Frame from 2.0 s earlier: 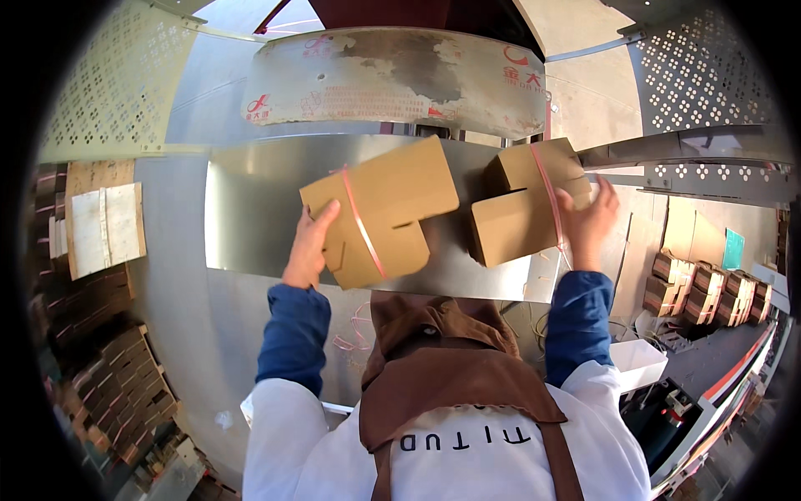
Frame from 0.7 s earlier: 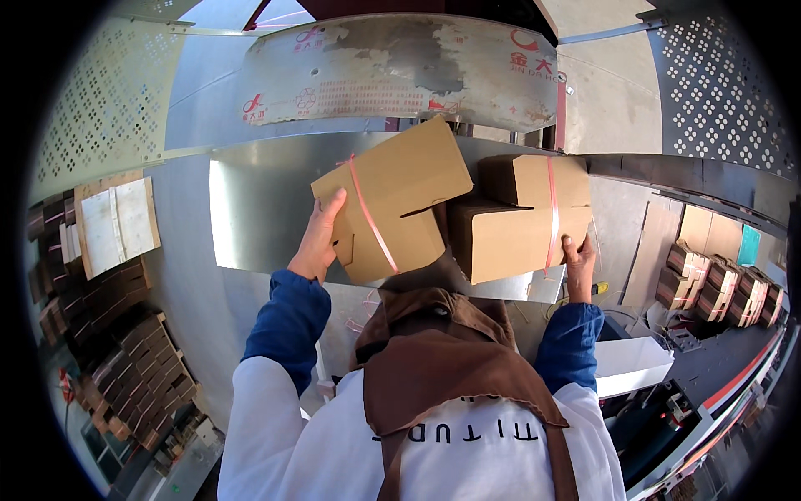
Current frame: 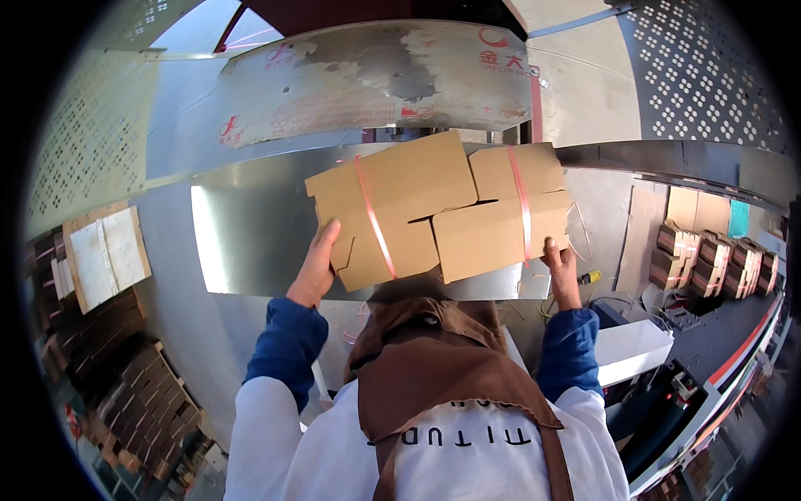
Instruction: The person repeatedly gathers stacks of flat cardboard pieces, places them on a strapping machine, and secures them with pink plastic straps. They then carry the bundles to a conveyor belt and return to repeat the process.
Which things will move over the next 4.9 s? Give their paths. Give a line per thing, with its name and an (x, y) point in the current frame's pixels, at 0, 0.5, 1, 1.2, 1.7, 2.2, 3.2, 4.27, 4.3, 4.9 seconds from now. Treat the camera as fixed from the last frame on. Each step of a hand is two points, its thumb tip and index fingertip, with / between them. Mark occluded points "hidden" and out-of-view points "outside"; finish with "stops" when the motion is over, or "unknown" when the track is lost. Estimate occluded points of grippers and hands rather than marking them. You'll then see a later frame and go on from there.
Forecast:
strapped bundle of flat cardboard: (388, 209) (378, 128) (396, 121) (398, 121) (405, 119) (406, 117) (399, 109) (420, 109) (422, 107) (334, 224)
strapped bundle of flat cardboard: (507, 213) (493, 148) (505, 136) (514, 138) (513, 139) (516, 138) (512, 131) (514, 136) (516, 136) (443, 195)
left hand: (331, 218)/(340, 210) (322, 133)/(333, 136) (345, 115)/(352, 120) (348, 113)/(355, 117) (338, 117)/(353, 124) (340, 122)/(353, 131) (340, 118)/(352, 123) (352, 111)/(362, 123) (352, 111)/(362, 122) (250, 246)/(274, 241)
right hand: (553, 236)/(549, 237) (543, 176)/(537, 182) (526, 149)/(538, 127) (461, 131)/(459, 98) (460, 142)/(456, 110) (460, 145)/(452, 116) (451, 139)/(445, 108) (555, 99)/(582, 102) (552, 97)/(580, 104) (521, 137)/(506, 146)

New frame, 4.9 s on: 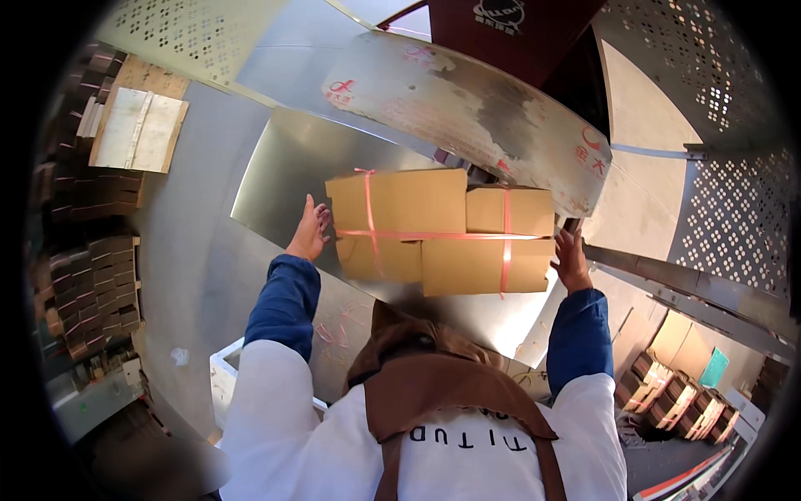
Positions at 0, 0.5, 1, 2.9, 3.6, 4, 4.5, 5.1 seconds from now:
strapped bundle of flat cardboard: (393, 220) (329, 208) (263, 176) hidden (220, 201) stops
strapped bundle of flat cardboard: (494, 244) (440, 226) (330, 167) hidden (293, 191) stops
stack of flat cardboard pieces: hidden hidden (267, 456) (283, 469) (437, 483) (504, 349) (503, 290) (521, 333)
left hand: (311, 196)/(329, 205) (283, 215)/(305, 216) (253, 277)/(264, 278) (303, 462)/(312, 478) (408, 449)/(466, 449) (467, 348)/(516, 281) (510, 325)/(545, 278) (509, 357)/(530, 321)
right hand: (580, 228)/(562, 229) (492, 219)/(482, 217) (387, 164)/(384, 174) (265, 438)/(270, 436) (421, 489)/(426, 477) (526, 355)/(512, 333) (493, 291)/(477, 279) (539, 317)/(554, 298)

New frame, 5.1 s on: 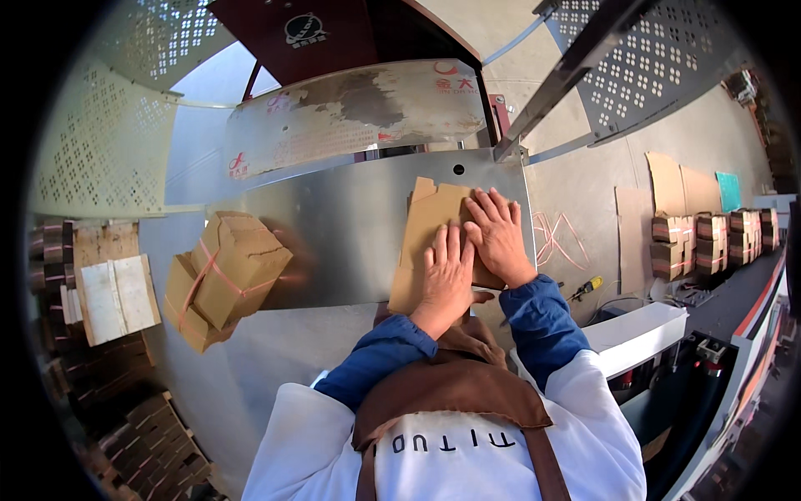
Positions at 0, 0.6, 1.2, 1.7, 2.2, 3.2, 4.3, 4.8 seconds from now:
stack of flat cardboard pieces: (451, 244) (455, 249) (484, 219) (478, 226) (448, 244) (372, 265) (428, 229) (459, 177)
left hand: (479, 282)/(468, 236) (447, 273)/(410, 245) (441, 284)/(414, 258) (435, 294)/(397, 259) (429, 283)/(441, 246) (349, 316)/(336, 264) (400, 230)/(401, 219) (442, 215)/(421, 178)
right hand: (472, 227)/(473, 201) (457, 200)/(457, 165) (330, 131)/(336, 129) (344, 103)/(347, 98) (504, 162)/(502, 171) (421, 247)/(425, 230) (474, 184)/(475, 198) (512, 190)/(510, 183)

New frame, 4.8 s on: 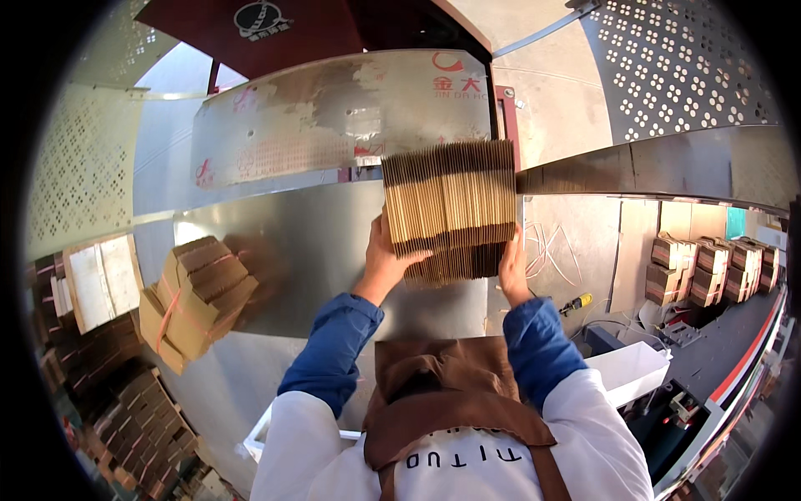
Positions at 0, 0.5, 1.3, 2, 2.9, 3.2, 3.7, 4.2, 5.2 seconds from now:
stack of flat cardboard pieces: (451, 210) (454, 209) (453, 208) (460, 163) (461, 153) (461, 154) (464, 154) (458, 156) (442, 259)
left hand: (426, 255)/(405, 209) (430, 253)/(402, 209) (430, 256)/(402, 213) (428, 207)/(396, 166) (435, 201)/(405, 161) (437, 201)/(406, 158) (435, 200)/(404, 157) (435, 201)/(402, 160) (416, 298)/(387, 263)
right hand: (512, 233)/(511, 219) (479, 265)/(505, 239) (475, 263)/(503, 240) (475, 229)/(503, 207) (480, 228)/(505, 202) (479, 225)/(503, 199) (478, 227)/(503, 202) (478, 227)/(503, 201) (503, 289)/(514, 269)

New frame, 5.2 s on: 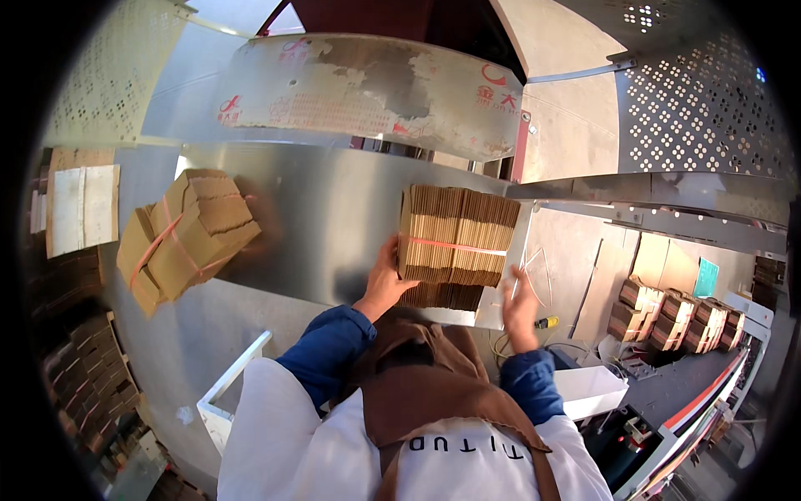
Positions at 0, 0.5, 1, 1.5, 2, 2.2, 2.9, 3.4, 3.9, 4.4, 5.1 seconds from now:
stack of flat cardboard pieces: (456, 245) (453, 251) (376, 240) (267, 258) (267, 258) hidden hidden hidden hidden hidden hidden
stack of flat cardboard pieces: hidden hidden (276, 485) (276, 485) (276, 485) (276, 485) (272, 486) (279, 499) outside outside outside
left hand: (419, 278)/(399, 239) (420, 290)/(401, 253) (371, 318)/(352, 303) (326, 378)/(312, 375) (325, 460)/(333, 464) (323, 460)/(331, 463) (314, 462)/(330, 460) (294, 472)/(304, 473) (281, 490)/(296, 479) stops
right hand: (505, 283)/(517, 267) (430, 208)/(447, 166) (412, 227)/(425, 215) (346, 180)/(346, 182) (264, 336)/(271, 330) (229, 388)/(233, 380) (230, 457)/(237, 452) (262, 473)/(264, 465) (262, 474)/(265, 465) (264, 479)/(267, 469) (264, 483)/(266, 471)

